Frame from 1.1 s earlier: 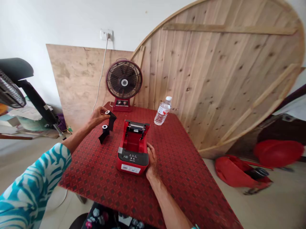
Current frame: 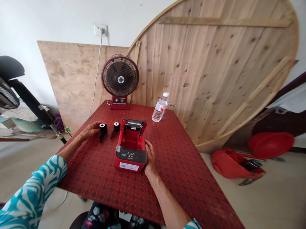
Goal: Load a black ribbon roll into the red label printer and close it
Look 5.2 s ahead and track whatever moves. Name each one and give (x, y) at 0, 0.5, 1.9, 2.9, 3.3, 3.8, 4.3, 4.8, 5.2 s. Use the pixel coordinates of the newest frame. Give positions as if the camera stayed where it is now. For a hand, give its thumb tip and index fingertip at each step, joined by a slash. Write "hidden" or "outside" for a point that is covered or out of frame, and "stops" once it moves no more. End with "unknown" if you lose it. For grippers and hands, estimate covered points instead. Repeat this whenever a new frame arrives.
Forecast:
black ribbon roll: (103, 129) (107, 131) (134, 146) (131, 145) stops
left hand: (102, 130)/(103, 124) (107, 132)/(108, 127) (130, 147)/(131, 147) (127, 165)/(132, 159) (122, 156)/(126, 148) (118, 151)/(123, 144) (119, 146)/(122, 135) stops
right hand: (146, 145)/(144, 140) (146, 144)/(143, 140) (145, 144)/(142, 139) (150, 127)/(145, 124) (145, 141)/(144, 140) (146, 142)/(144, 136) stops

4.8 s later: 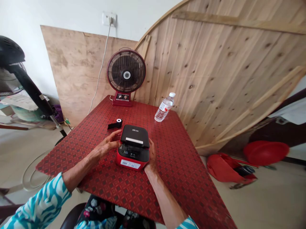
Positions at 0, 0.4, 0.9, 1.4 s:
left hand: (120, 144)/(124, 131) (120, 144)/(124, 131) (132, 140)/(137, 143) (131, 139)/(136, 132)

